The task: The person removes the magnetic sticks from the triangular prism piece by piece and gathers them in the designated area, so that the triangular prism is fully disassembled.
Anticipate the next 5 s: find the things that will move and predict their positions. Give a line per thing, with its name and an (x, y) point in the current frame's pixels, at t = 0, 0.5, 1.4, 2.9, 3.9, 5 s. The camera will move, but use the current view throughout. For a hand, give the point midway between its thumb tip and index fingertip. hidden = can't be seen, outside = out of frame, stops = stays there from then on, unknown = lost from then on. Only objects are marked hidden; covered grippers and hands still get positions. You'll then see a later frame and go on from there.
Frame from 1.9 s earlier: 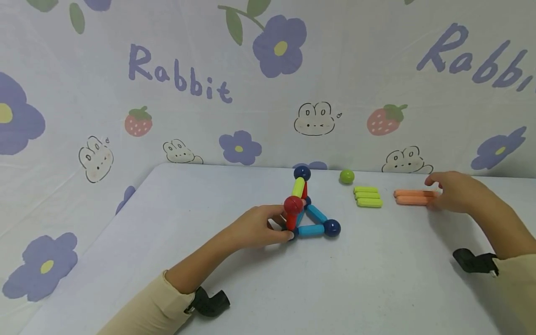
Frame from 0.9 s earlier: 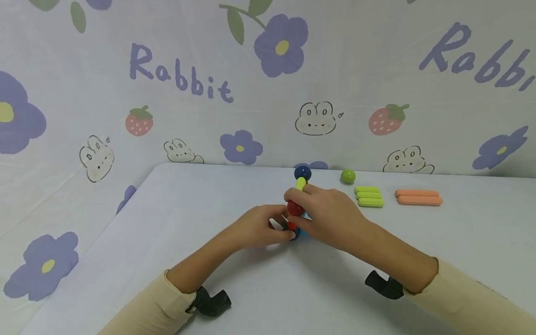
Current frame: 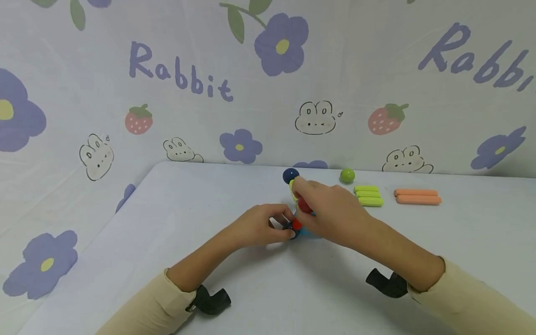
red magnetic ball: (305, 205) (334, 173) (367, 167) (362, 176) stops
dark blue magnetic ball: (291, 176) (291, 176) (291, 176) (291, 176) (302, 169) (305, 166)
lime green magnetic stick: (293, 189) (296, 191) (296, 191) (296, 191) (310, 194) (304, 191)
right hand: (301, 202) (322, 178) (360, 168) (347, 158) (299, 174) (298, 174)

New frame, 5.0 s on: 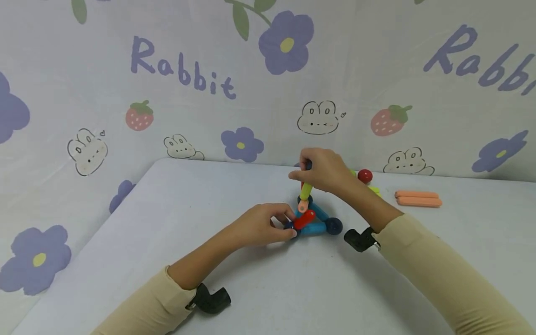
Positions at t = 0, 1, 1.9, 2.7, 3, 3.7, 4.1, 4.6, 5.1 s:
dark blue magnetic ball: (307, 166) (321, 158) (311, 162) (331, 166) (331, 170) (332, 173) stops
lime green magnetic stick: (306, 191) (331, 181) (319, 218) stops
right hand: (300, 174) (314, 162) (305, 164) (327, 167) (328, 173) (329, 176) (322, 187) (315, 215) (322, 214)

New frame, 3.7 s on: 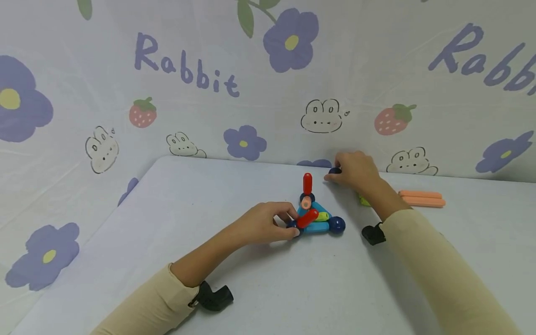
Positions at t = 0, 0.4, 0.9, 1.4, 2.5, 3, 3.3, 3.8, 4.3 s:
lime green magnetic stick: (322, 216) (322, 216) (320, 215) (322, 216) (369, 215) (371, 209) stops
right hand: (331, 174) (324, 186) (317, 213) (324, 213) (370, 211) (373, 205) (374, 204) (362, 195) (316, 187)

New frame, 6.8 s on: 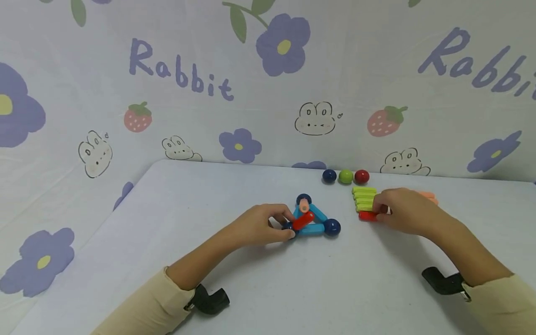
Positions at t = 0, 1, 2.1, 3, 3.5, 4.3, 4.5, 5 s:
long orange magnetic stick: (304, 206) (304, 206) (304, 206) (319, 185) (310, 197) (335, 193) (351, 196) (389, 191)
right hand: (369, 215) (368, 215) (363, 212) (312, 189) (304, 200) (325, 192) (340, 197) (375, 193)

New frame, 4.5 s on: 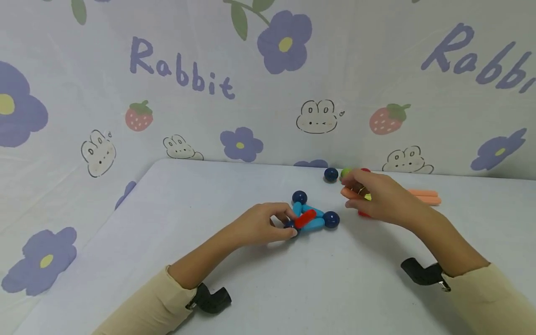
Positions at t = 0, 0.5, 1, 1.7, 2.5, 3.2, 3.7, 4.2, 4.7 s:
long orange magnetic stick: (353, 195) (392, 189) (410, 200) (409, 205) (409, 206) (424, 206) stops
red magnetic stick: (305, 219) (305, 219) (305, 219) (305, 219) (305, 219) (307, 228) (317, 236) (340, 236) (353, 232)
right hand: (342, 195) (377, 191) (395, 198) (394, 203) (394, 206) (306, 227) (312, 237) (332, 235) (344, 231)

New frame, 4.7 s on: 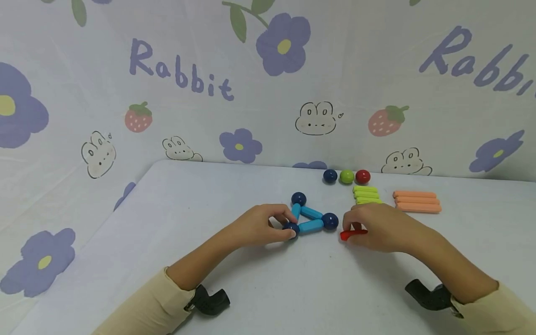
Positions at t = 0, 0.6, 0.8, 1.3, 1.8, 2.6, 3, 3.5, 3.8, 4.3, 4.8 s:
red magnetic stick: (352, 234) (361, 228) (364, 225) (369, 221) hidden hidden (369, 223) stops
dark blue magnetic ball: (330, 221) (330, 221) (330, 221) (330, 221) (330, 221) (331, 210) (322, 198) (316, 179) (311, 174) stops
right hand: (343, 233) (361, 224) (364, 222) (370, 219) (334, 215) (324, 211) (319, 197) (312, 179) (310, 175) (313, 173) (315, 159)

